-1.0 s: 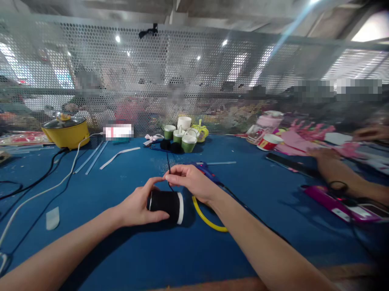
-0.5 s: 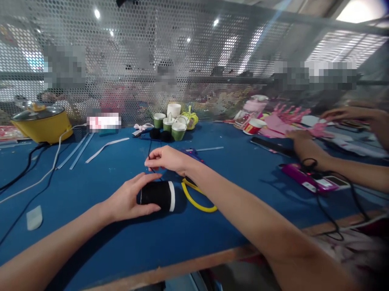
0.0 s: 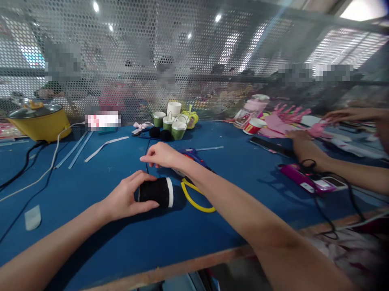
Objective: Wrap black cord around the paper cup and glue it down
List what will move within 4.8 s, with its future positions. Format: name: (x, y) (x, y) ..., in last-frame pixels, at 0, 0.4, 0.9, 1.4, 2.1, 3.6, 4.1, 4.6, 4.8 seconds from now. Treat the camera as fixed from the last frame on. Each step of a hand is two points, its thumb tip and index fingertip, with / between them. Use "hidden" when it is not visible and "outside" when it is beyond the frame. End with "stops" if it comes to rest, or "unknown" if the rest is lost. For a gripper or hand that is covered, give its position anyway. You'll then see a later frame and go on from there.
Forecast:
paper cup wrapped in black cord: (156, 192) (151, 184) (146, 180) (143, 177) (144, 177) (144, 179) stops
blue hot glue gun: (191, 154) (189, 154) (187, 145) (189, 169) (188, 173) (190, 174) (187, 166) (185, 164) (184, 163)
black cord strand: (146, 163) (150, 152) stops
left hand: (156, 202)/(156, 181) (150, 193)/(151, 174) (145, 186)/(147, 170) (143, 185)/(144, 167) (143, 183)/(144, 167) (142, 186)/(145, 169) (141, 188)/(146, 173) stops
right hand: (141, 159)/(149, 164) (195, 162)/(195, 158) (190, 158)/(191, 157) (184, 180)/(183, 181) (183, 180)/(186, 183) (188, 178)/(187, 186) (183, 175)/(183, 179) (183, 173)/(187, 180) (182, 172)/(187, 180)

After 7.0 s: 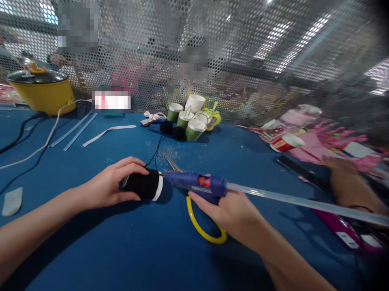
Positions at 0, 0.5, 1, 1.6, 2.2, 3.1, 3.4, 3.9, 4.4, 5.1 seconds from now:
paper cup wrapped in black cord: (145, 184) (145, 183) (143, 181) (145, 184) (144, 183) (149, 189) (151, 193) (150, 196) (151, 202) (154, 199)
blue hot glue gun: (201, 184) (200, 182) (202, 198) (201, 186) (200, 165) (212, 171) stops
black cord strand: (156, 151) (156, 151) (156, 151) (156, 151) (156, 151) (154, 164) (161, 166) (177, 171) stops
left hand: (139, 193)/(147, 175) (140, 193)/(147, 173) (142, 191)/(146, 170) (140, 193)/(148, 174) (141, 192)/(147, 173) (144, 200)/(156, 183) (145, 203)/(159, 186) (148, 211)/(154, 177) (148, 217)/(157, 184) (149, 218)/(159, 183)
right hand: (194, 192)/(191, 193) (191, 189)/(189, 190) (200, 207)/(189, 204) (196, 195)/(190, 195) (191, 175)/(201, 184) (155, 157)/(149, 177) (152, 170)/(155, 169) (175, 154)/(179, 160) (171, 160)/(175, 166) (167, 166)/(172, 174)

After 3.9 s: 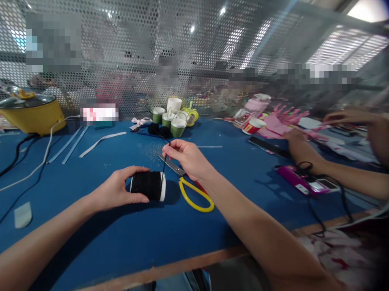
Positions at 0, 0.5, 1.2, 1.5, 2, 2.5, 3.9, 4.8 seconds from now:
paper cup wrapped in black cord: (148, 186) (150, 190) (151, 186) (151, 183) (151, 183) (147, 175) (147, 175) (150, 183)
left hand: (148, 197)/(149, 171) (149, 202)/(152, 175) (150, 202)/(153, 172) (151, 199)/(153, 170) (151, 198)/(151, 169) (149, 188)/(146, 163) (149, 189)/(150, 163) (151, 196)/(154, 170)
right hand: (162, 146)/(167, 152) (160, 152)/(164, 157) (158, 158)/(164, 165) (158, 159)/(164, 166) (157, 160)/(164, 166) (160, 153)/(164, 158) (159, 165)/(162, 171) (161, 157)/(168, 165)

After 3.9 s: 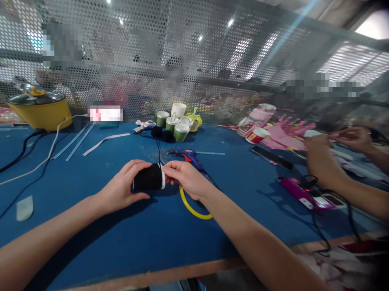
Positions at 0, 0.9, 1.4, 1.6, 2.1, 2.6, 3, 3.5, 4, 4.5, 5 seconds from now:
paper cup wrapped in black cord: (148, 178) (151, 186) (153, 192) (153, 194) (153, 196) (149, 188) (145, 181) (142, 177) stops
blue hot glue gun: (189, 156) (189, 156) (189, 156) (189, 156) (189, 156) (189, 155) (191, 148) (189, 172) (188, 178) (189, 180) (189, 182)
black cord strand: (160, 162) (163, 164) (151, 164) (146, 163) (150, 155) stops
left hand: (150, 192)/(152, 166) (151, 198)/(155, 173) (153, 206)/(157, 180) (153, 207)/(156, 182) (152, 208)/(160, 182) (147, 198)/(154, 176) (144, 192)/(149, 170) (142, 187)/(146, 166) stops
right hand: (161, 168)/(164, 174) (163, 161)/(170, 168) (143, 159)/(148, 160) (137, 157)/(143, 158) (172, 150)/(172, 154) (191, 162)/(193, 164) (192, 162)/(193, 160) (181, 181)/(189, 189) (183, 184)/(180, 187) (183, 184)/(188, 190) (184, 186)/(187, 190)

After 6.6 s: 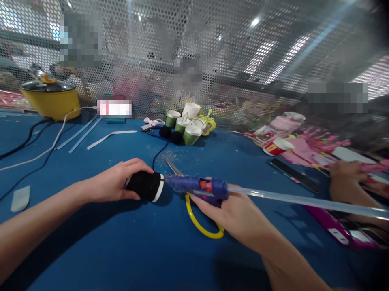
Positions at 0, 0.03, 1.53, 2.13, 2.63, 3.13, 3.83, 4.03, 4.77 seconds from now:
paper cup wrapped in black cord: (146, 186) (146, 186) (145, 182) (146, 185) (146, 186) (147, 186) (156, 202) (156, 199) (152, 201)
blue hot glue gun: (202, 188) (202, 187) (199, 196) (201, 185) (196, 180) (208, 156) (203, 166) stops
black cord strand: (157, 155) (157, 155) (157, 155) (157, 155) (157, 155) (157, 155) (163, 169) (163, 168) (181, 172)
left hand: (140, 195)/(154, 175) (140, 195)/(154, 175) (144, 192)/(150, 169) (143, 196)/(153, 173) (142, 197)/(154, 175) (144, 197)/(153, 171) (146, 211)/(166, 191) (146, 209)/(166, 190) (150, 212)/(158, 185)
right hand: (195, 191)/(193, 196) (194, 191)/(193, 196) (192, 200)/(194, 207) (193, 192)/(191, 194) (191, 189)/(193, 195) (204, 161)/(205, 169) (164, 163)/(157, 187) (155, 175)/(155, 180) (181, 155)/(183, 163)

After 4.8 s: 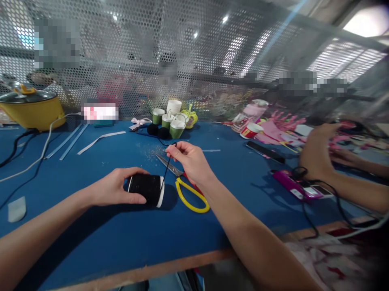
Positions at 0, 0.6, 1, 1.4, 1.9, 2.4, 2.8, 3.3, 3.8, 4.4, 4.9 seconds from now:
paper cup wrapped in black cord: (146, 190) (149, 191) (149, 186) (147, 183) (144, 172) (146, 172) (145, 178) (147, 186) (150, 193) (145, 185) (142, 180)
blue hot glue gun: (187, 154) (187, 154) (187, 154) (187, 154) (187, 154) (187, 154) (187, 154) (187, 154) (187, 154) (186, 155) (186, 146)
black cord strand: (168, 161) (165, 163) (164, 161) (163, 158) (163, 153) (161, 152) (161, 159) (158, 164) (147, 157) (152, 154) (152, 154)
left hand: (146, 199)/(151, 176) (146, 205)/(154, 174) (146, 200)/(152, 171) (147, 197)/(150, 167) (143, 182)/(145, 161) (147, 187)/(145, 156) (147, 187)/(148, 165) (148, 196)/(151, 172) (150, 206)/(155, 173) (146, 196)/(152, 174) (141, 189)/(148, 168)
right hand: (167, 146)/(169, 153) (159, 155)/(164, 163) (156, 159)/(163, 167) (153, 163)/(160, 170) (149, 175)/(149, 174) (148, 178)/(145, 173) (160, 153)/(161, 169) (157, 168)/(160, 171) (145, 159)/(143, 155) (191, 156)/(196, 156) (187, 160)/(188, 156)

